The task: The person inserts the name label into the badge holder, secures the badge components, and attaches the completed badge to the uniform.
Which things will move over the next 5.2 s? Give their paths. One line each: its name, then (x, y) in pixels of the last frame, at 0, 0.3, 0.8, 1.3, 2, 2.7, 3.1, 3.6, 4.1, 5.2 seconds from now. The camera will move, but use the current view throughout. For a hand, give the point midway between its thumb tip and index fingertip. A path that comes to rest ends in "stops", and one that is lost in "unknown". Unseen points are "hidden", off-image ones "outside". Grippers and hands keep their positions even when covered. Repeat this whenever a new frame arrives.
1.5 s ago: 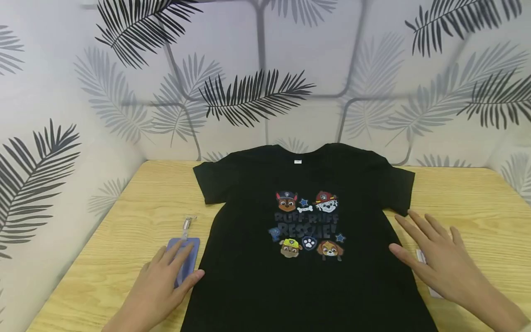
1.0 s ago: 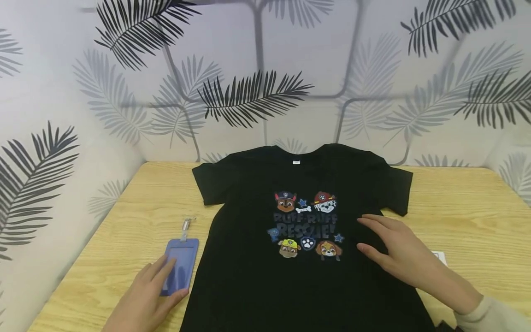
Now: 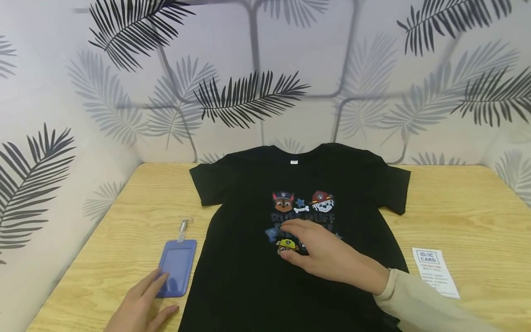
blue plastic badge holder: (177, 267) (177, 267) (177, 267) (177, 267) (177, 267) (174, 270) (172, 272) (172, 276) (177, 273) (225, 247)
metal badge clip with clear strap: (183, 228) (183, 228) (183, 228) (183, 228) (183, 228) (184, 229) (185, 232) (184, 233) (189, 227) (224, 198)
left hand: (183, 281) (184, 281) (182, 283) (181, 282) (178, 283) (177, 276) (177, 276) (177, 277) (178, 281) (218, 248)
right hand: (281, 234) (266, 237) (240, 244) (225, 255) (203, 255) (190, 253) (185, 255) (184, 249) (198, 235) (238, 210)

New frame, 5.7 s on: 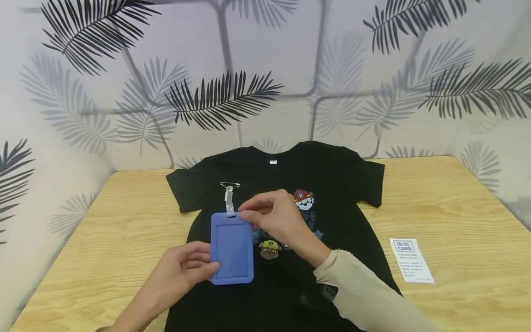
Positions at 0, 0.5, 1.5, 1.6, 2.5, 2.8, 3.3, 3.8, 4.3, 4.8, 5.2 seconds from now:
blue plastic badge holder: (232, 248) (249, 249) (272, 248) (272, 245) (291, 220) (294, 218) (302, 215) (293, 215) (300, 227) (299, 229) (295, 229)
metal badge clip with clear strap: (229, 196) (250, 197) (284, 199) (282, 198) (276, 244) (278, 243) (280, 215) (279, 208) (285, 212) stops
left hand: (224, 250) (241, 251) (261, 248) (262, 247) (275, 238) (282, 239) (283, 219) (280, 211) (285, 215) stops
right hand: (244, 209) (263, 212) (290, 223) (290, 222) (300, 225) (303, 223) (305, 218) (301, 213) (303, 213) (301, 213) (301, 217)

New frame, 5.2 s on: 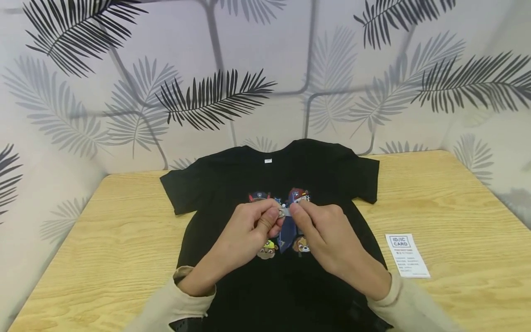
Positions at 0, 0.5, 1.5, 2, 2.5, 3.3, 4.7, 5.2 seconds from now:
blue plastic badge holder: (290, 227) (288, 228) (289, 233) (288, 230) (290, 229) (284, 227) (293, 225) (306, 222)
left hand: (280, 215) (283, 217) (285, 218) (278, 218) (276, 217) (268, 217) (268, 220) (277, 225)

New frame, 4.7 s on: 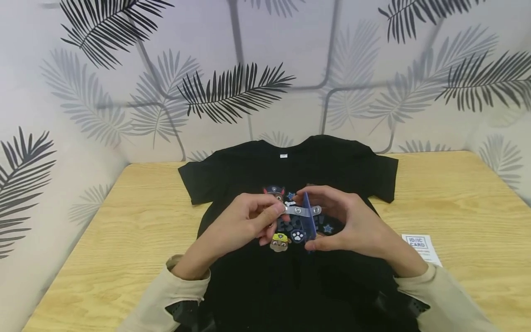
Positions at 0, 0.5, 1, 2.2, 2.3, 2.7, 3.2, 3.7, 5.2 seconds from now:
blue plastic badge holder: (309, 219) (322, 217) (332, 215) (344, 212) (344, 212) (343, 212) (342, 218) (334, 214) (310, 206)
metal badge clip with clear strap: (290, 210) (301, 216) (301, 217) (316, 228) (317, 227) (310, 224) (306, 221) (312, 221) hidden
left hand: (285, 213) (293, 219) (295, 221) (309, 225) (308, 224) (303, 222) (303, 217) (311, 227) (281, 197)
right hand: (301, 213) (312, 214) (320, 213) (332, 210) (331, 211) (332, 209) (333, 202) (331, 191) (333, 201)

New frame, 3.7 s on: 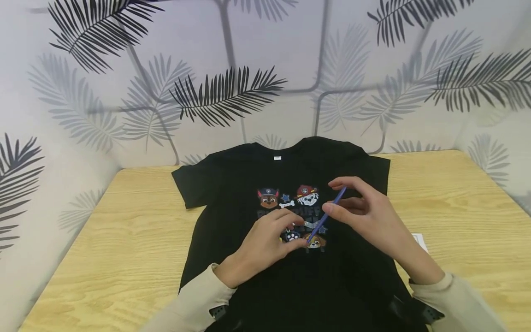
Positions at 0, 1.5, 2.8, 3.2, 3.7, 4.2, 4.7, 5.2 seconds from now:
blue plastic badge holder: (326, 216) (303, 209) stops
left hand: (305, 229) (274, 200) (269, 203) stops
right hand: (324, 193) (325, 203) (319, 206) (324, 202) stops

